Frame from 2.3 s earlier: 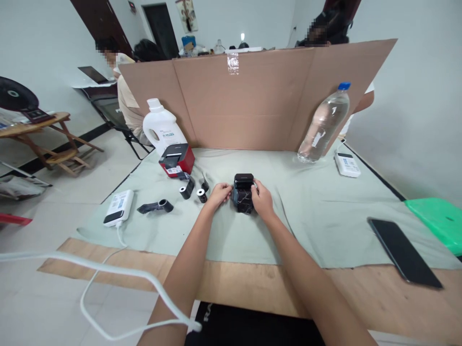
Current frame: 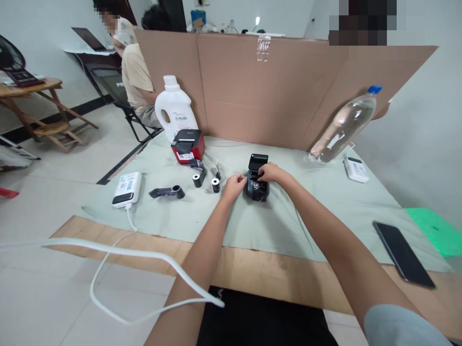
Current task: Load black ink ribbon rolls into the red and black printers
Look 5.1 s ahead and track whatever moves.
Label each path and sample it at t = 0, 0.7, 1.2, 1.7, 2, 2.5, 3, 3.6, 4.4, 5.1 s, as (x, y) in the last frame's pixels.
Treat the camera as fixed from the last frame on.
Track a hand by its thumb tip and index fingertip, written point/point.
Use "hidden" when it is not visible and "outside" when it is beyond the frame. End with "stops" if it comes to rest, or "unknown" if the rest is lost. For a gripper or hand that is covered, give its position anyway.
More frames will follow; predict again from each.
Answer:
black ink ribbon roll: (258, 176) (324, 177) (238, 162) (208, 187) (190, 202) stops
black ink ribbon roll: (198, 180) (198, 180) (198, 180) (198, 180) (198, 180) (199, 180) (231, 174) (253, 177) (257, 178) (257, 179)
left hand: (246, 179)/(244, 184) (246, 179)/(244, 184) (244, 176)/(243, 181) (245, 179)/(246, 183) (246, 174)/(246, 178) (246, 175)/(246, 178) (242, 172)/(243, 173) (247, 178)/(248, 170) (244, 180)/(254, 171) (247, 180)/(255, 181)
right hand: (258, 180)/(259, 177) (319, 173)/(322, 173) (235, 164)/(236, 161) unknown

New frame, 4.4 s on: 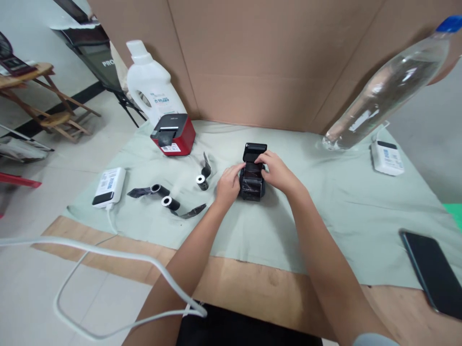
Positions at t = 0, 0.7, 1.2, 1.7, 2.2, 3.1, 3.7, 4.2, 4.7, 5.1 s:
small black printer: (252, 181) (252, 181) (252, 181) (251, 180) (248, 182) (340, 184) (349, 183) stops
red printer with black lid: (173, 135) (173, 135) (173, 135) (173, 135) (173, 135) (173, 135) (173, 135) (175, 136) (211, 131) (272, 180)
left hand: (236, 176)/(247, 165) (238, 176)/(248, 177) (250, 190)/(235, 179) (249, 198)/(238, 184) (249, 199)/(240, 192) (262, 217)/(257, 196) (249, 207)/(250, 197) (157, 133)/(162, 135) unknown
right hand: (264, 170)/(254, 166) (266, 172)/(258, 173) (258, 165)/(254, 161) (254, 174)/(256, 163) (237, 186)/(253, 162) (331, 181)/(354, 167) (296, 168)/(311, 147) (174, 151)/(185, 139) (208, 152)/(221, 123) (265, 203)/(286, 176)

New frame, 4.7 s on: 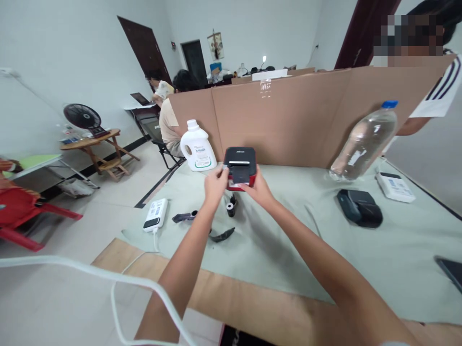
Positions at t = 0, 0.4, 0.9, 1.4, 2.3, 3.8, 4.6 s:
red printer with black lid: (240, 168) (292, 204) (289, 207) (287, 207) (283, 209) stops
right hand: (239, 183)/(248, 163) (289, 224)/(302, 200) (288, 226)/(301, 201) (286, 228)/(299, 202) (281, 231)/(295, 203) (283, 231)/(293, 204) (284, 228)/(293, 206)

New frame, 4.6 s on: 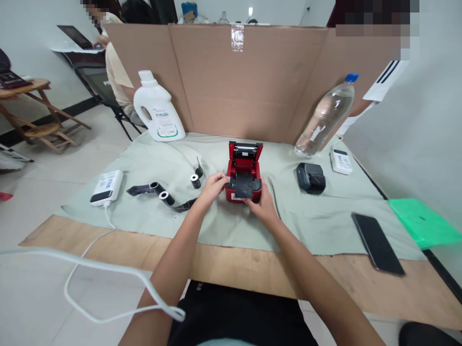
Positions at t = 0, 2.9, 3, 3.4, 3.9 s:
red printer with black lid: (244, 179) (235, 176) stops
black ink ribbon roll: (196, 181) (220, 170) (229, 169) (238, 178) (240, 175)
right hand: (244, 196)/(254, 176) (222, 172)/(220, 163) (230, 172)/(230, 162) (245, 176)/(245, 175) (245, 171)/(246, 167)

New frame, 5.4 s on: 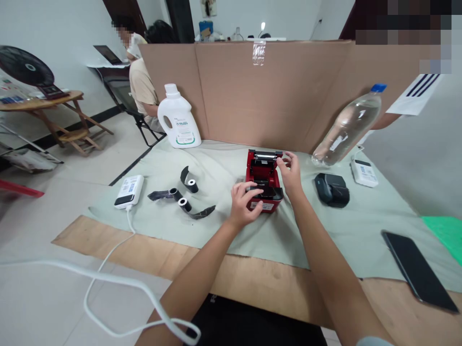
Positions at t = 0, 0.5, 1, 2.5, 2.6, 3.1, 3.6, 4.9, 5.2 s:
red printer with black lid: (264, 183) (266, 185) (267, 185) (265, 186) (265, 185) (265, 188) (265, 186) (252, 177) (196, 138)
left hand: (261, 200)/(263, 194) (265, 201)/(268, 193) (263, 203)/(268, 206) (251, 193)/(253, 184) (251, 193)/(253, 185) (251, 192)/(252, 185) (251, 192)/(251, 184) (237, 173)/(240, 162) (183, 134)/(184, 128)
right hand: (278, 158)/(283, 153) (280, 163)/(282, 163) (278, 175)/(281, 175) (278, 188)/(280, 182) (278, 188)/(280, 181) (280, 187)/(281, 182) (279, 187)/(280, 182) (249, 196)/(256, 172) (198, 157)/(203, 134)

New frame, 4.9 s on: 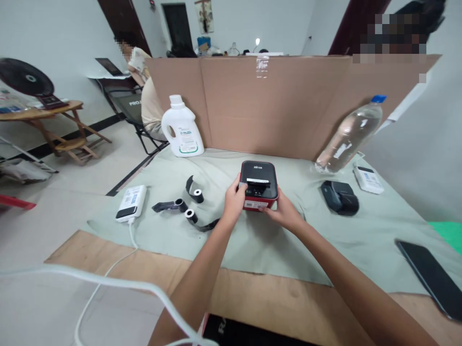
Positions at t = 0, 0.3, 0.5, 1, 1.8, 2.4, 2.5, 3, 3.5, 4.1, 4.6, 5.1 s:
small black printer: (340, 197) (340, 197) (340, 197) (340, 197) (336, 196) (258, 190) (258, 190) (262, 191) stops
red printer with black lid: (259, 185) (201, 148) (190, 153) (187, 159) stops
left hand: (244, 182)/(247, 171) (188, 144)/(188, 138) (178, 150)/(177, 144) (173, 151)/(174, 150) unknown
right hand: (258, 206)/(264, 181) (203, 166)/(208, 143) (193, 167)/(196, 146) (196, 170)/(196, 157) (326, 191)/(343, 184) (249, 187)/(260, 179) (250, 186)/(262, 177) (273, 189)/(268, 183) stops

